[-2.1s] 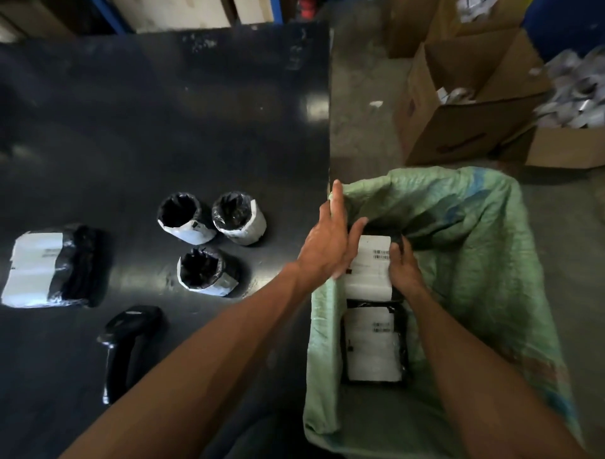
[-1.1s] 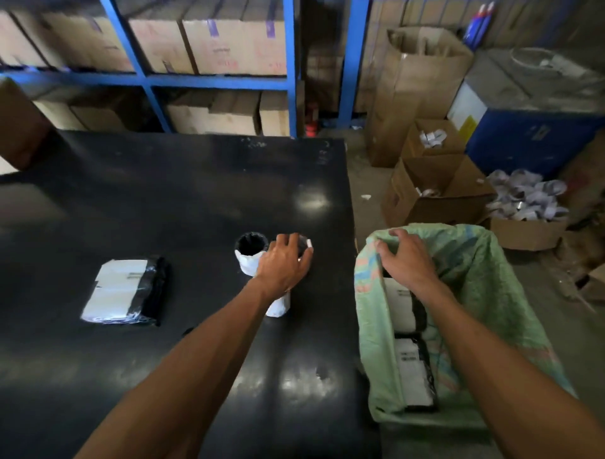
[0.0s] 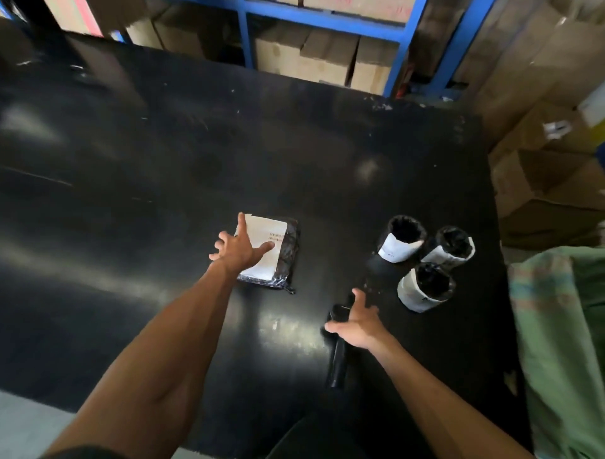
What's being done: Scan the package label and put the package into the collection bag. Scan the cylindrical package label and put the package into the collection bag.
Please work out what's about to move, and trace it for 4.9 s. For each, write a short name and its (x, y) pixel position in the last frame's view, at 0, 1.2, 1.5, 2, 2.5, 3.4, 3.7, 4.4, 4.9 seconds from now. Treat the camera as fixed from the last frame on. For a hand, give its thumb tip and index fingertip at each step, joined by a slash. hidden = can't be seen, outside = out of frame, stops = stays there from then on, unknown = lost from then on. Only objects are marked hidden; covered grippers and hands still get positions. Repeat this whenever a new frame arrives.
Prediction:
flat black package with white label: (266, 251) (285, 261) (288, 265) (301, 279) (412, 295) (578, 394) (547, 396) (588, 409) outside
black handheld barcode scanner: (337, 341) (360, 278) (366, 285) (383, 341) stops
left hand: (273, 245)/(240, 214) (304, 270)/(272, 220) (306, 272)/(274, 224) (322, 283)/(279, 237) (435, 301)/(396, 243) outside/(565, 262) outside/(563, 262) (601, 303)/(582, 265) (469, 285)/(471, 263)
right hand: (326, 326)/(355, 292) (342, 244)/(356, 242) (347, 264)/(364, 250) (377, 329)/(396, 313) (473, 298)/(475, 287) (604, 373)/(590, 359) (571, 377)/(569, 368) (578, 355)/(591, 347) (557, 330)/(556, 308)

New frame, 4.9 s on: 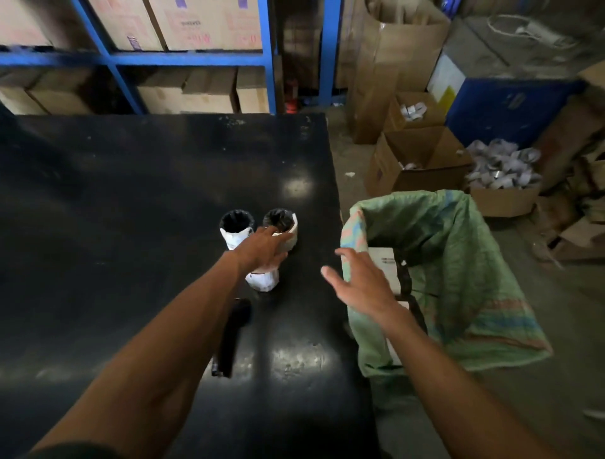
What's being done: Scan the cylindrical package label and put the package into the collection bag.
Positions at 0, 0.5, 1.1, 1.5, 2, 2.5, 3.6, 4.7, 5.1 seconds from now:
cylindrical black package with white label: (263, 276) (261, 275) (213, 249) (174, 260) (172, 267) (180, 271) (424, 241) (408, 266) (412, 263)
black handheld barcode scanner: (232, 331) (232, 331) (258, 313) (244, 265) (238, 263) (289, 302) (280, 339) stops
left hand: (284, 253)/(289, 234) (259, 279)/(280, 258) (206, 263)/(197, 234) (170, 269)/(174, 241) (170, 279)/(169, 248) (180, 279)/(179, 249) (392, 240)/(370, 216) (377, 219)/(355, 207) (380, 228)/(359, 208)
right hand: (324, 267)/(336, 251) (211, 320)/(240, 297) (239, 303)/(247, 283) (214, 249)/(223, 238) (194, 244)/(214, 237) (262, 303)/(281, 282) (422, 240)/(449, 239) (404, 267)/(419, 263) (408, 265)/(422, 261)

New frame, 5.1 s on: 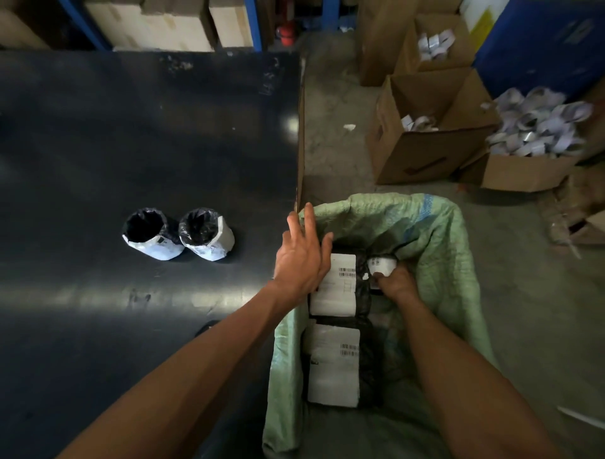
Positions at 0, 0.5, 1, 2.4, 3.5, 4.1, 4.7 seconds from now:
cylindrical black package with white label: (152, 234) (152, 234) (145, 235) (118, 251) (92, 291) (144, 320) (360, 267)
black handheld barcode scanner: (207, 329) (207, 329) (207, 329) (170, 302) (127, 342) (223, 374) (221, 383)
left hand: (329, 246)/(304, 216) (273, 245)/(261, 232) (152, 275)/(144, 247) (84, 283)/(94, 236) (51, 336)/(78, 287) (121, 368)/(126, 315) (335, 314)/(323, 235)
right hand: (375, 276)/(396, 270) (359, 258)/(378, 244) (196, 310)/(230, 284) (87, 295)/(121, 284) (75, 383)/(81, 335) (195, 376)/(237, 342) (361, 275)/(388, 264)

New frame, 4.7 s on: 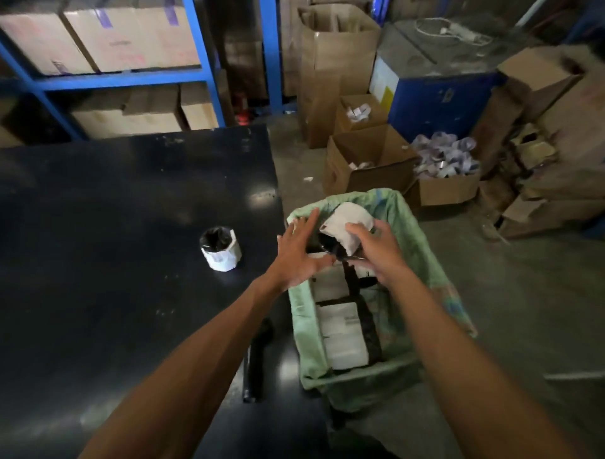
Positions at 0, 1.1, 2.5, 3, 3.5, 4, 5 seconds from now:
cylindrical black package with white label: (344, 230) (366, 292) stops
cylindrical black package with white label: (220, 248) (220, 248) (221, 249) (223, 252) (175, 257) (149, 269) (181, 287)
black handheld barcode scanner: (255, 355) (255, 355) (255, 355) (248, 345) (226, 289) (170, 281) (254, 335)
left hand: (335, 256)/(316, 209) (318, 234)/(295, 208) (200, 270)/(229, 230) (204, 260)/(236, 246) (169, 273)/(167, 241) (154, 291)/(138, 257) (183, 307)/(170, 272)
right hand: (346, 228)/(361, 223) (362, 298)/(377, 282) (252, 286)/(269, 264) (226, 346)/(257, 315) (215, 278)/(222, 264) (155, 255)/(165, 251) (238, 328)/(260, 305)

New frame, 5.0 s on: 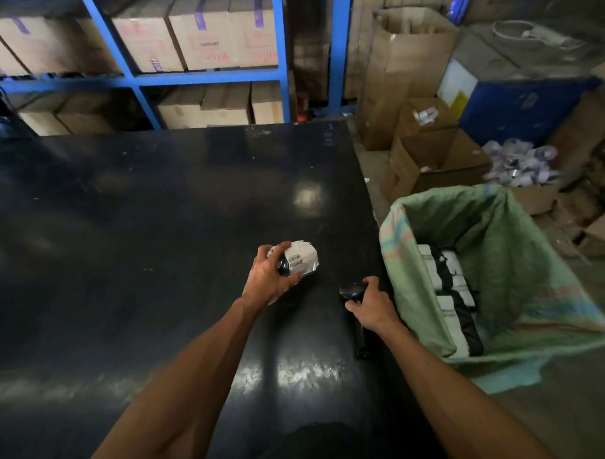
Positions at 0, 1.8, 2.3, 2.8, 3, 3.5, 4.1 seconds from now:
cylindrical black package with white label: (298, 259) (478, 320) (475, 319) (479, 325) stops
black handheld barcode scanner: (358, 313) (355, 308) (355, 308) (355, 308) (355, 308) (355, 308) (374, 307)
right hand: (347, 304)/(365, 286) (469, 327)/(475, 305) (468, 329)/(476, 309) (462, 291)/(471, 276) (457, 255)/(464, 244) (359, 295)/(369, 274) (369, 310)/(382, 281)

